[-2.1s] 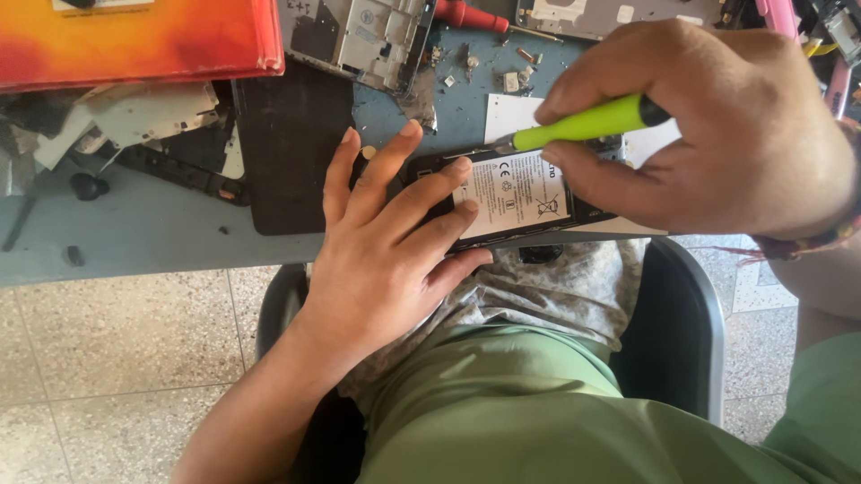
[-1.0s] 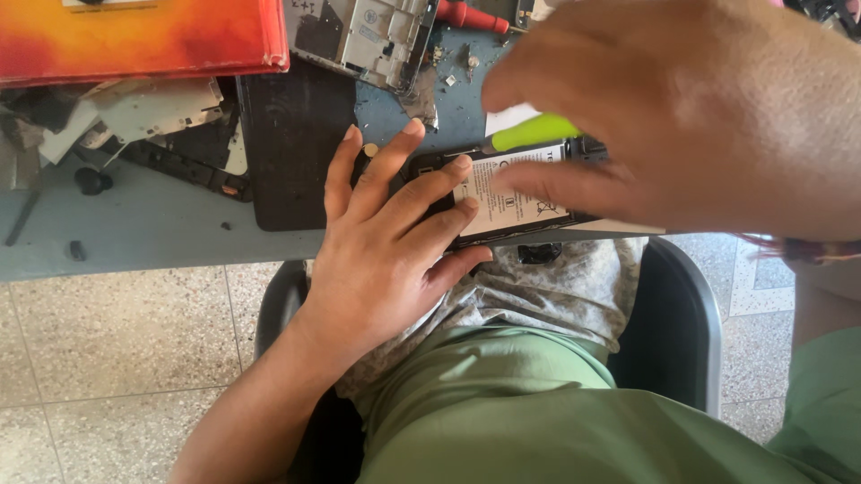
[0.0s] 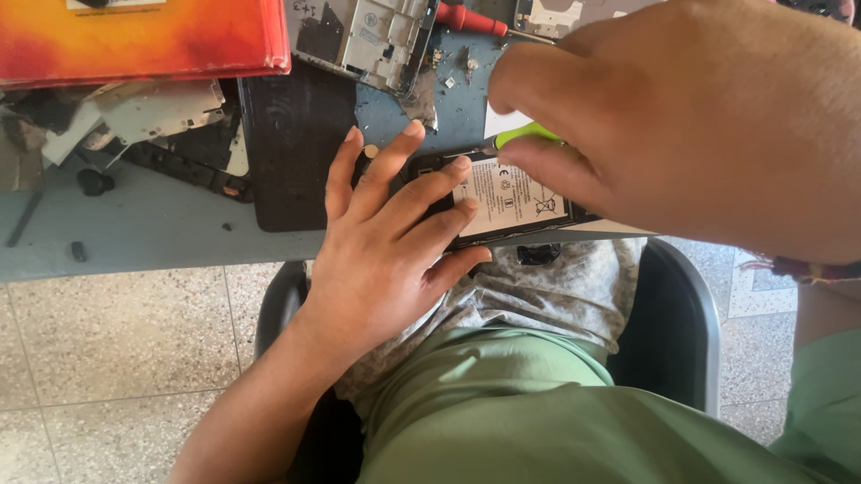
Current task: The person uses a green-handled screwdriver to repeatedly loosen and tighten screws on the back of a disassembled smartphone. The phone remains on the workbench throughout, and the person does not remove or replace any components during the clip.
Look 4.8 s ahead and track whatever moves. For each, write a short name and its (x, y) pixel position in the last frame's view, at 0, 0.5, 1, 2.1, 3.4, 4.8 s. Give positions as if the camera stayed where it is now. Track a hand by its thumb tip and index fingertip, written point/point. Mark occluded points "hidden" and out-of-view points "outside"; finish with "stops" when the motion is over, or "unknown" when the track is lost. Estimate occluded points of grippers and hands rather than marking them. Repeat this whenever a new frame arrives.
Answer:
green-handled screwdriver: (533, 134) (618, 119) (738, 75) (624, 87) (557, 75) (602, 44)
left hand: (481, 258)/(464, 215) (540, 266)/(525, 217) (573, 250)/(557, 198) (557, 207)/(544, 165) (508, 176)/(495, 142) (477, 163)/(465, 135)
right hand: (519, 165)/(521, 101) (629, 140)/(634, 96) (699, 99)/(718, 71) (637, 112)/(642, 58) (594, 85)/(584, 72) (607, 48)/(602, 42)

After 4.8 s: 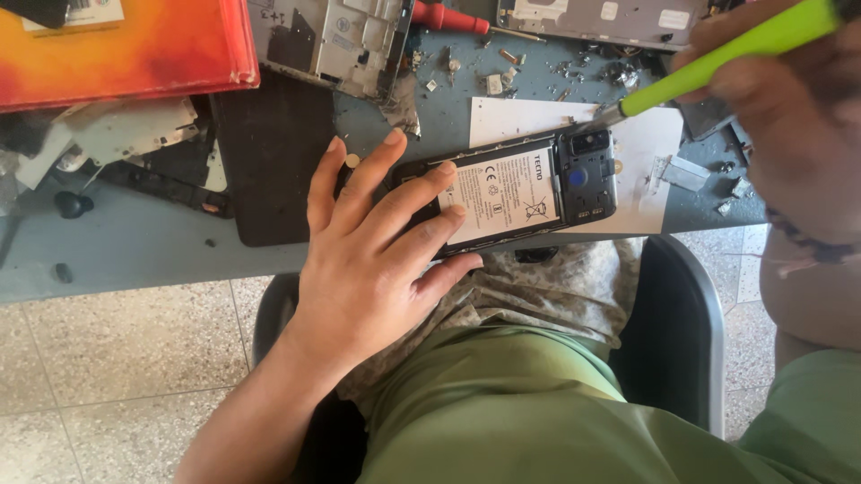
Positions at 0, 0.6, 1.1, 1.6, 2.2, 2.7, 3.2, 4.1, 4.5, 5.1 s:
green-handled screwdriver: (713, 62) (676, 93) (663, 132) (690, 114) (663, 147) (655, 142) (671, 165) (675, 204) (669, 212) (683, 240)
right hand: (729, 70)/(709, 56) (677, 112)/(682, 64) (664, 153)/(698, 107) (690, 136)/(730, 53) (660, 166)/(701, 110) (651, 167)/(687, 109) (650, 201)/(698, 151) (660, 225)/(705, 177) (659, 236)/(697, 187) (645, 281)/(692, 245)

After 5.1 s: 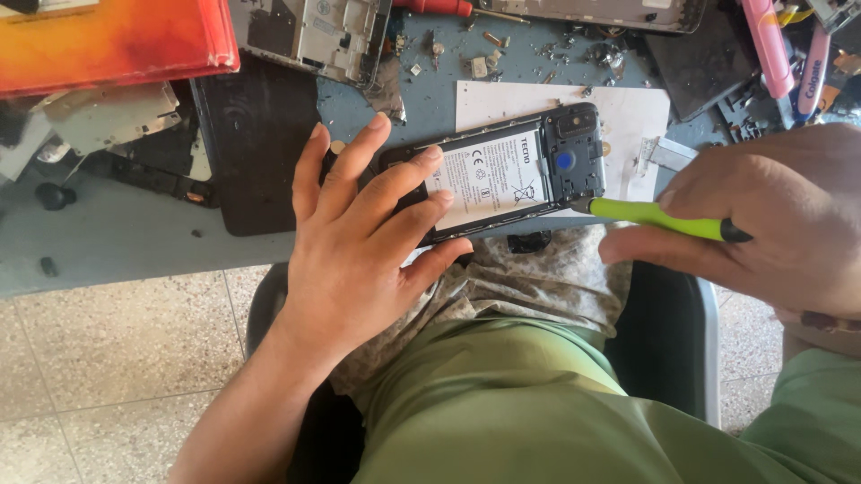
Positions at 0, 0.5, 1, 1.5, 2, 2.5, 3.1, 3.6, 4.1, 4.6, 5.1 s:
green-handled screwdriver: (659, 216) (686, 210) (668, 226) (682, 230) (754, 136) (735, 129) (718, 126) (714, 121) (709, 133) (712, 132) (740, 165)
right hand: (623, 258)/(668, 221) (649, 248)/(676, 232) (637, 262)/(678, 229) (646, 258)/(685, 217) (755, 155)/(766, 153) (720, 143)/(738, 120) (694, 155)/(733, 105) (696, 150)/(724, 98) (688, 174)/(715, 121) (684, 161)/(723, 111) (695, 198)/(718, 148)

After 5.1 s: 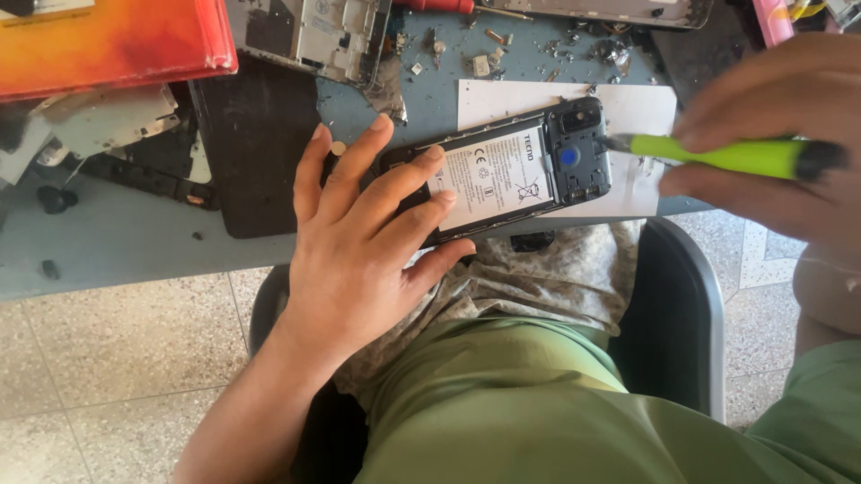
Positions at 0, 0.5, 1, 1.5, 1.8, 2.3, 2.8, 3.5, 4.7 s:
green-handled screwdriver: (716, 153) (719, 161) (719, 172) (712, 173) (711, 178) (713, 161) (715, 161) (711, 189) (772, 207)
left hand: (465, 250)/(441, 206) (467, 246)/(441, 203) (467, 250)/(440, 206) (465, 251)/(439, 207) (466, 251)/(439, 208) (470, 252)/(443, 208) (472, 252)/(446, 206) (473, 257)/(446, 213) (492, 282)/(467, 236)
right hand: (674, 187)/(694, 138) (674, 187)/(705, 142) (671, 195)/(700, 150) (670, 202)/(694, 157) (672, 208)/(699, 160) (685, 185)/(712, 141) (691, 191)/(701, 145) (707, 209)/(712, 176) (733, 227)/(789, 195)

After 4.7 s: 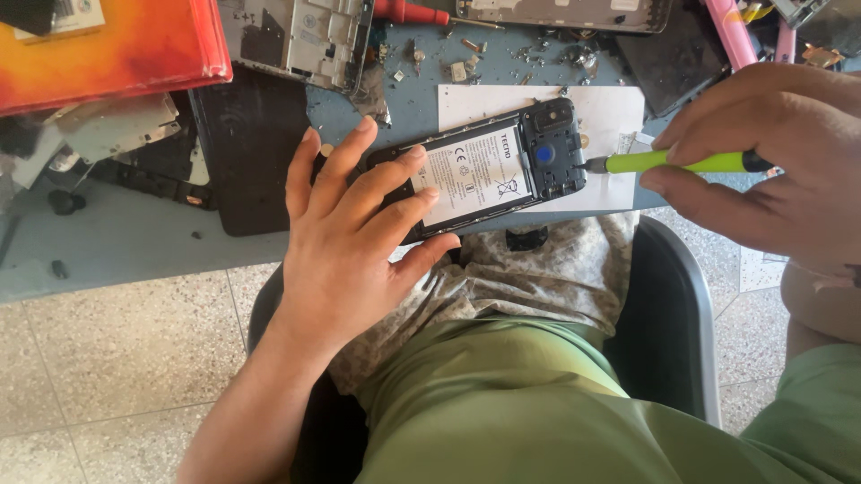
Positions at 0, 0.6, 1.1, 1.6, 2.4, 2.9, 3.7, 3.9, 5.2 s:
green-handled screwdriver: (677, 161) (680, 163) (685, 159) (742, 143) (696, 153) (663, 159) (606, 160) (602, 157) (522, 203)
left hand: (453, 244)/(427, 201) (450, 240)/(425, 198) (448, 246)/(422, 204) (443, 245)/(415, 203) (431, 247)/(407, 208) (430, 242)/(400, 207) (435, 247)/(409, 208) (435, 247)/(408, 208) (420, 242)/(408, 226)
right hand: (651, 183)/(685, 148) (657, 184)/(685, 148) (667, 183)/(690, 143) (708, 120)/(696, 109) (542, 173)/(541, 163) (647, 153)/(647, 121) (590, 168)/(654, 137) (585, 164)/(649, 134) (510, 215)/(570, 161)

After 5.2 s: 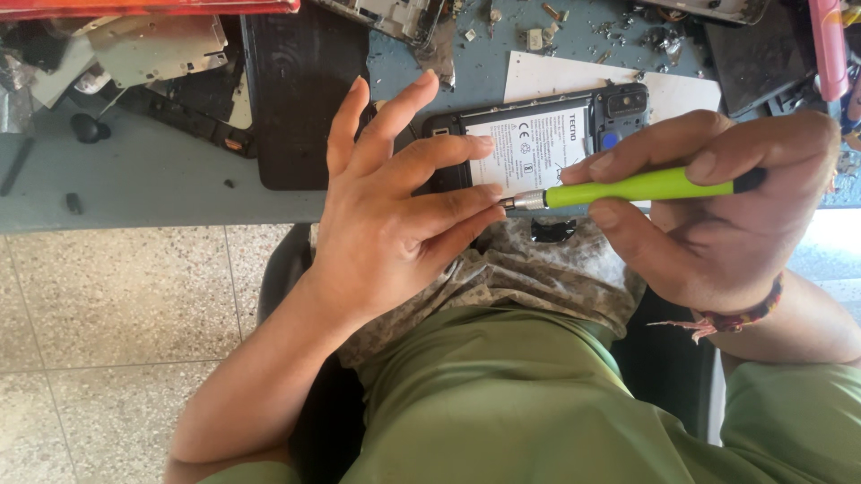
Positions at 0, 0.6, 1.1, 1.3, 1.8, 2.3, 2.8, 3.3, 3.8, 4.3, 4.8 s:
green-handled screwdriver: (632, 190) (629, 195) (644, 203) (647, 201) (640, 201) (612, 220) (602, 213) (583, 225) (591, 222) (590, 215) (588, 231)
left hand: (500, 219)/(493, 201) (504, 219)/(494, 202) (500, 228)/(489, 179) (499, 224)/(487, 180) (499, 226)/(488, 182) (499, 226)/(488, 185) (500, 230)/(493, 189) (510, 231)/(503, 186) (513, 231)/(506, 186) stops
right hand: (607, 202)/(711, 150) (599, 215)/(702, 157) (616, 221)/(709, 168) (618, 217)/(703, 171) (616, 220)/(690, 179) (605, 244)/(646, 248) (612, 240)/(628, 207) (627, 281)/(609, 236) (636, 276)/(609, 223) (640, 262)/(621, 212) (655, 279)/(624, 247)

